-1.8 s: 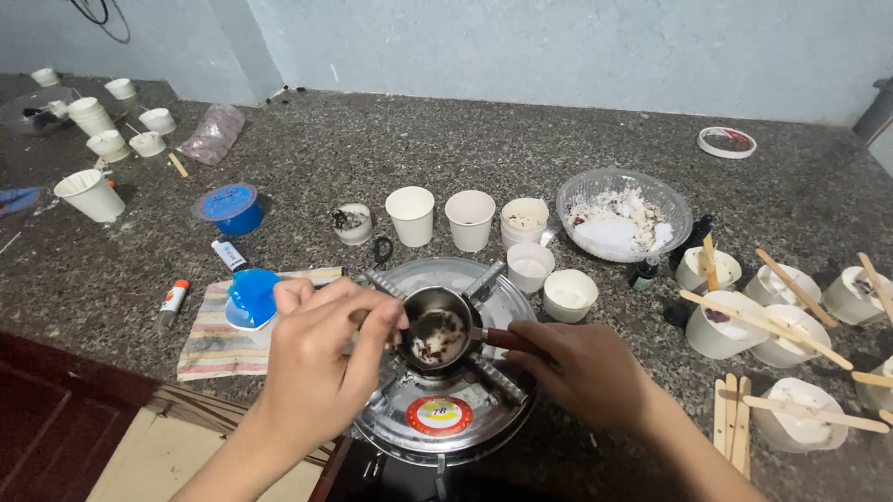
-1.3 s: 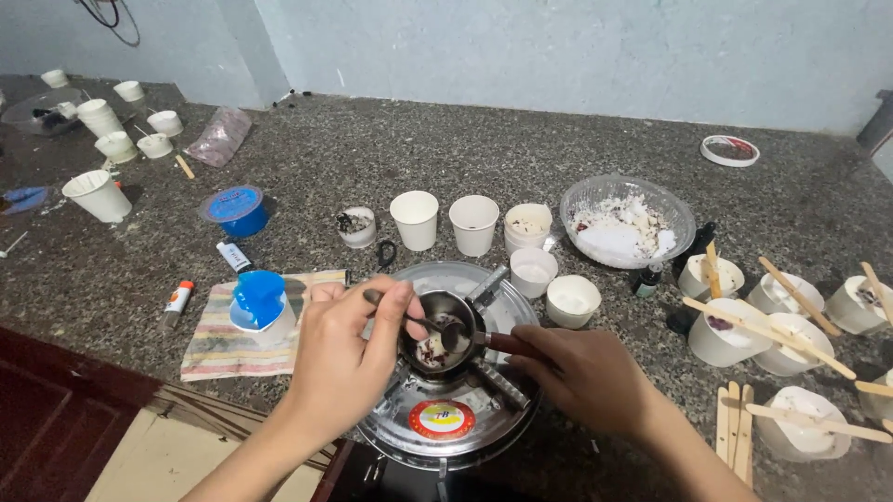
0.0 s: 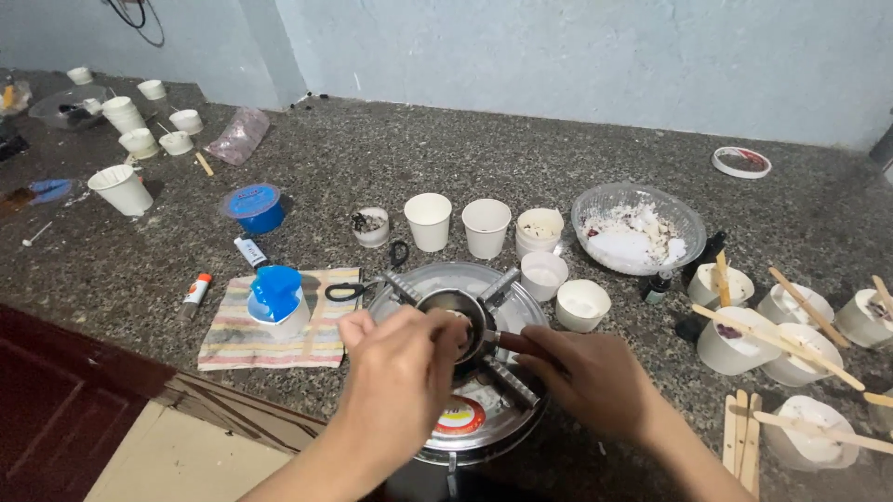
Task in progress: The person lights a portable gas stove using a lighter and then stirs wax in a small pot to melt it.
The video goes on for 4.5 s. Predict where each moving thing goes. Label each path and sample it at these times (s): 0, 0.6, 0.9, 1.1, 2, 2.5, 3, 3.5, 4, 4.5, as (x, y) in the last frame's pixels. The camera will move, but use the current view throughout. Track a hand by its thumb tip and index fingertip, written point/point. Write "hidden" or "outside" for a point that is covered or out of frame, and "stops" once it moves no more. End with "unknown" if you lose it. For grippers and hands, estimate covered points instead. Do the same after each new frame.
small metal spoon: hidden (439, 332) (421, 334) (422, 301) (427, 319) (425, 327) (415, 320) (413, 321) (405, 324) (413, 316)
left hand: (458, 331)/(464, 336) (436, 321)/(444, 325) (431, 305)/(439, 305) (413, 290)/(426, 312) (419, 309)/(426, 323) (415, 299)/(421, 337) (416, 304)/(419, 336) (411, 301)/(417, 321) (378, 289)/(399, 328) (407, 297)/(417, 311)

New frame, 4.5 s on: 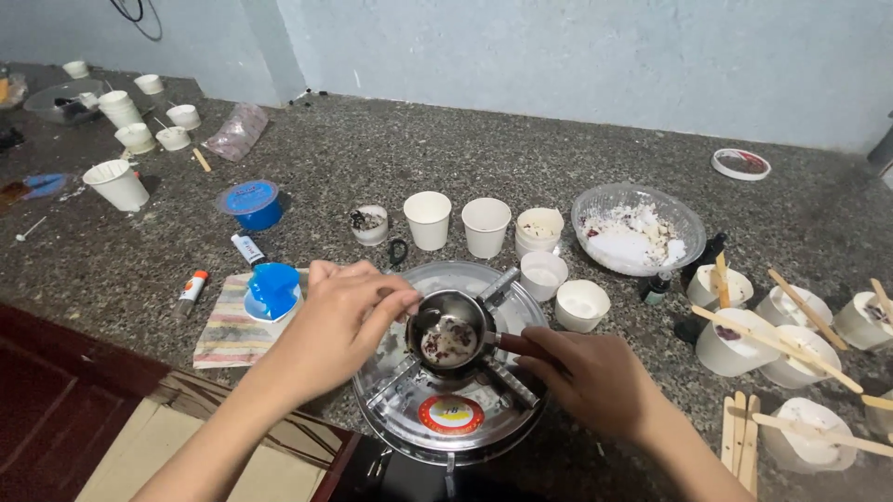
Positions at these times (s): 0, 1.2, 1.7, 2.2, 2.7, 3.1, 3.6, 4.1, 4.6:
small metal spoon: (413, 314) (413, 322) (439, 335) (435, 314) (433, 343) (437, 330) (444, 324) (441, 342) (439, 332)
left hand: (408, 294)/(417, 308) (399, 289)/(407, 330) (435, 343)/(430, 347) (419, 316)/(432, 331) (432, 341)/(441, 344) (431, 334)/(428, 334) (435, 332)/(442, 339) (434, 353)/(425, 365) (425, 342)/(432, 346)

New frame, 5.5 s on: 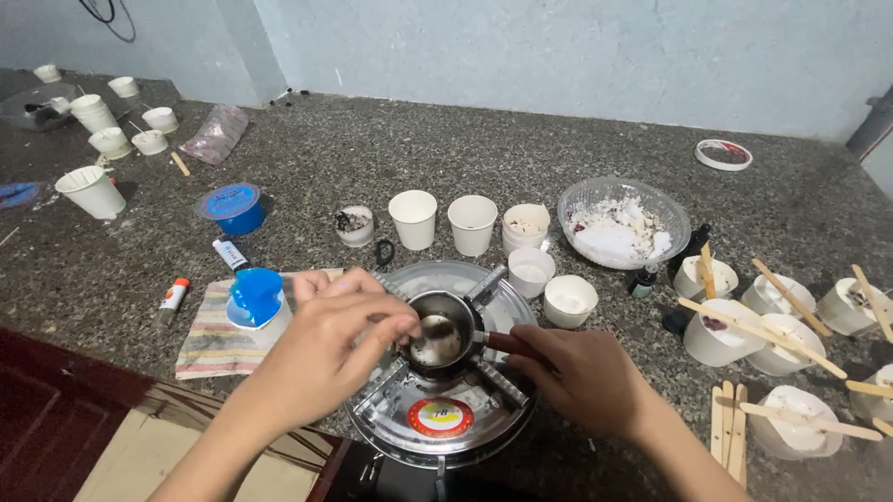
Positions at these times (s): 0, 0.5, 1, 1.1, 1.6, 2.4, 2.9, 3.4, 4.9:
small metal spoon: (416, 325) (447, 331) (423, 334) (440, 325) (410, 325) (420, 325) (412, 318) (403, 335) (416, 340)
small metal pot with wooden handle: (441, 333) (444, 332) (443, 333) (443, 333) (444, 331) (442, 330) (440, 331) (440, 330) (471, 327)
left hand: (410, 325)/(418, 334) (434, 330)/(443, 339) (422, 328)/(412, 342) (430, 327)/(433, 338) (413, 316)/(412, 342) (420, 331)/(429, 321) (406, 334)/(414, 330) (398, 324)/(402, 330) (334, 336)/(350, 308)
right hand: (512, 362)/(501, 342) (514, 361)/(508, 341) (512, 364)/(503, 342) (512, 363)/(504, 342) (513, 360)/(507, 339) (514, 358)/(511, 330) (514, 358)/(504, 321) (520, 353)/(505, 316) (563, 342)/(546, 311)

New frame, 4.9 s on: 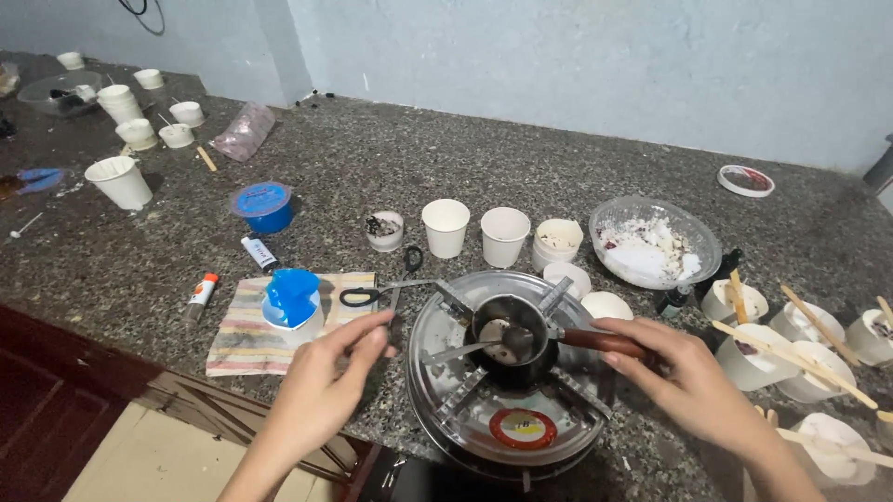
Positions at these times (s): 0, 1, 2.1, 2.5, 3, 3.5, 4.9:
small metal spoon: (465, 349) (514, 315) (507, 313) (495, 311) (497, 295) (480, 273) (498, 289)
left hand: (386, 341)/(397, 313) (511, 301)/(521, 320) (498, 293)/(496, 320) (498, 293)/(493, 305) (481, 273)/(491, 285) (457, 213)/(472, 252) (483, 258)/(495, 278)
right hand: (609, 358)/(590, 326) (623, 376)/(620, 330) (628, 380)/(624, 349) (628, 378)/(624, 350) (633, 378)/(626, 352) (632, 379)/(627, 357) (630, 381)/(625, 359)

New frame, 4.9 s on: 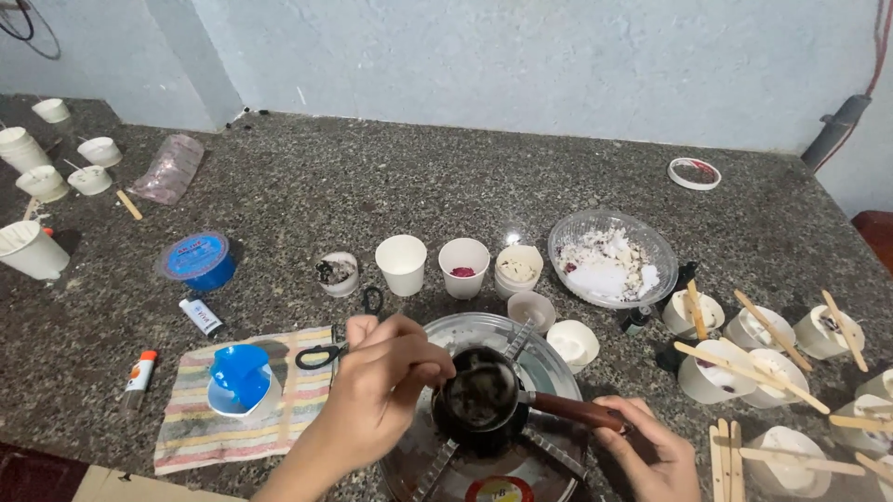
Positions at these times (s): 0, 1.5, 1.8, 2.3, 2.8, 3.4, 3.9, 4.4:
small metal spoon: (455, 381) (452, 371) (446, 356) (451, 417) (444, 382) (441, 361) (439, 387) (437, 402)
left hand: (433, 361)/(450, 378) (444, 347)/(457, 359) (416, 308)/(437, 339) (417, 392)/(433, 419) (415, 361)/(432, 383) (421, 340)/(442, 358) (401, 349)/(416, 386) (408, 356)/(422, 400)

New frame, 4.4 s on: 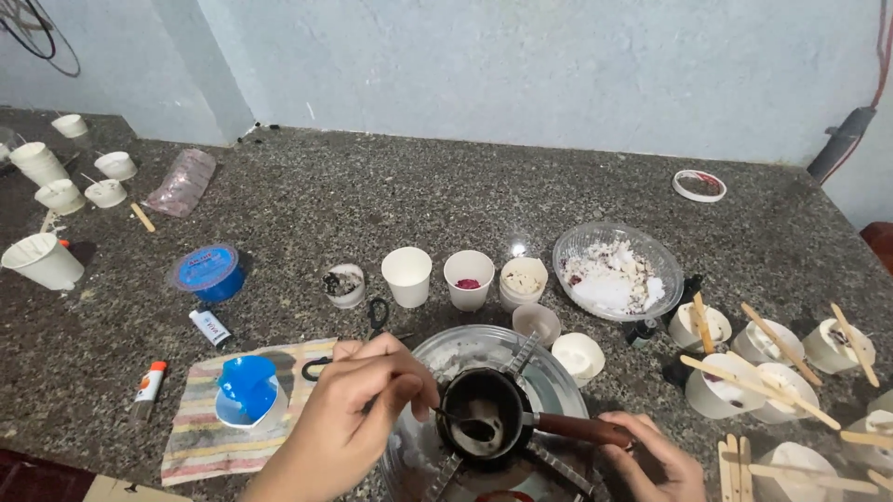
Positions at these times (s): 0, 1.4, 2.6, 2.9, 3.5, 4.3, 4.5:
small metal spoon: (442, 414) (465, 430) (474, 384) (485, 408) (453, 387) (475, 404) (478, 412)
small metal pot with wooden handle: (486, 417) (489, 415) (491, 410) (496, 413) (512, 427) stops
left hand: (414, 369)/(428, 412) (457, 408)/(457, 425) (477, 392)/(463, 400) (486, 398)/(469, 416) (418, 379)/(423, 386) (450, 398)/(453, 401) (460, 410)/(463, 412)
right hand: (605, 447)/(601, 418) (606, 449)/(603, 422) (609, 445)/(605, 422) (612, 447)/(608, 418) outside unknown

